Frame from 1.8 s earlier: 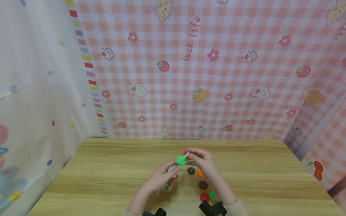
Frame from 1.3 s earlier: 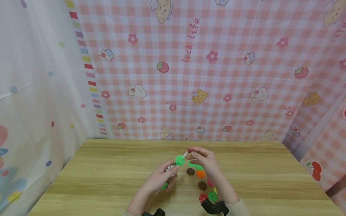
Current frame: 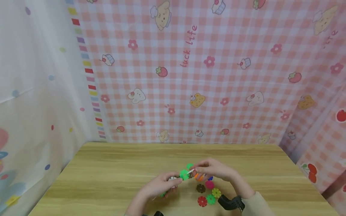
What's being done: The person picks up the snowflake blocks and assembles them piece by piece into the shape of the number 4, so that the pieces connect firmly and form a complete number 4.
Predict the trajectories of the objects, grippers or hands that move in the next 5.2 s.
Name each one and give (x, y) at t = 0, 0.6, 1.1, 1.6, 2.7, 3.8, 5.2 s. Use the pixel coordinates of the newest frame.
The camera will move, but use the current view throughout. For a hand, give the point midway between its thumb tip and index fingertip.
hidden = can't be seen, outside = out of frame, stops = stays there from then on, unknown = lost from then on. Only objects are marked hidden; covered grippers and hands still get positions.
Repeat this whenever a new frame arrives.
green and white snowflake block chain: (172, 181) (178, 190) (177, 185) (173, 158) (159, 161) stops
left hand: (181, 178) (186, 191) (163, 155) (161, 150) (162, 150) (160, 149) (158, 146)
right hand: (190, 167) (191, 185) (189, 181) (180, 164) (161, 172) (161, 172) (164, 172)

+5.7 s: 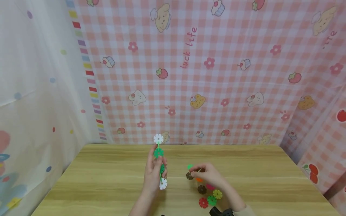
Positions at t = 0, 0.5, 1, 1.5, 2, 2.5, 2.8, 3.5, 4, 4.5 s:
green and white snowflake block chain: (161, 162) (161, 162) (160, 162) (163, 163) (165, 164) stops
brown snowflake block: (202, 190) (202, 190) (200, 189) (188, 177) (175, 179) (175, 180) (174, 180) (172, 178) stops
left hand: (159, 147) (160, 147) (159, 148) (161, 149) (164, 149) (167, 150) (167, 150) (167, 151) (168, 153) (167, 154)
right hand: (188, 170) (199, 186) (198, 186) (187, 173) (176, 174) (175, 174) (174, 172) stops

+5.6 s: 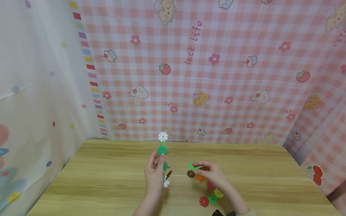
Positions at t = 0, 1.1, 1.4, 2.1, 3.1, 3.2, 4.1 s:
green and white snowflake block chain: (164, 160) (165, 161) (166, 161) (168, 162) (172, 164) stops
brown snowflake block: (169, 175) (170, 175) (171, 175) (173, 177) (175, 179) stops
blue snowflake block: (211, 176) (211, 176) (212, 177) (197, 168) (182, 173) stops
left hand: (164, 149) (165, 149) (166, 149) (168, 150) (172, 152) stops
right hand: (192, 165) (208, 174) (209, 174) (195, 164) (182, 168) stops

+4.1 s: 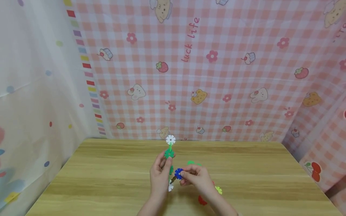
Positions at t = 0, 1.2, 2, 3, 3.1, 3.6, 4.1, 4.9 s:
orange snowflake block: (199, 175) (199, 175) (199, 174) (203, 177) (203, 177) (203, 178) (199, 172) (187, 169)
right hand: (179, 169) (199, 162) (196, 172) (199, 175) (199, 175) (201, 177) (196, 168) (185, 164)

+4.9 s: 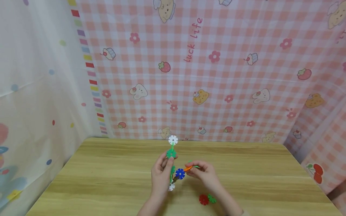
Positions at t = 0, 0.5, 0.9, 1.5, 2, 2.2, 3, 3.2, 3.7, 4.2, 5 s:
pink snowflake block: (212, 186) (212, 186) (212, 186) (212, 186) (212, 186) (212, 186) (212, 186) (212, 186) (210, 180) (210, 177) (193, 163)
right hand: (187, 164) (184, 162) (183, 160) (183, 162) (185, 161) (186, 160) (208, 179) (207, 180) (206, 176) (207, 173) (191, 160)

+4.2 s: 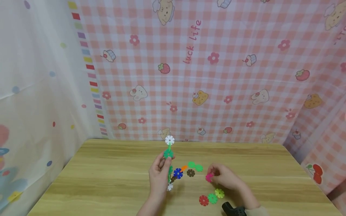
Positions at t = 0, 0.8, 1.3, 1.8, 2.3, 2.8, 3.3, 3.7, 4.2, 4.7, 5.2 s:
green and white snowflake block chain: (169, 164) (172, 165) (172, 165) (171, 165) (171, 165) (170, 164) (172, 165) (175, 167) (176, 167) (179, 162) (179, 162)
blue snowflake block: (178, 173) (180, 175) (180, 175) (179, 175) (179, 175) (178, 174) (180, 176) (182, 180) (182, 179) (185, 175) (183, 172)
orange snowflake block: (184, 168) (186, 169) (186, 170) (185, 170) (185, 170) (184, 169) (186, 172) (188, 177) (188, 175) (190, 171) (190, 170)
pink snowflake block: (209, 178) (193, 163) (190, 164) (189, 165) (189, 165) (188, 164) (190, 168) (192, 172) (193, 171) (195, 167) (195, 166)
left hand: (169, 152) (172, 153) (172, 153) (171, 152) (171, 153) (170, 152) (173, 153) (177, 156) (177, 156) (183, 159) (184, 161)
right hand: (206, 174) (191, 161) (189, 161) (188, 163) (188, 164) (187, 164) (188, 164) (185, 171) (185, 171) (187, 168) (188, 168)

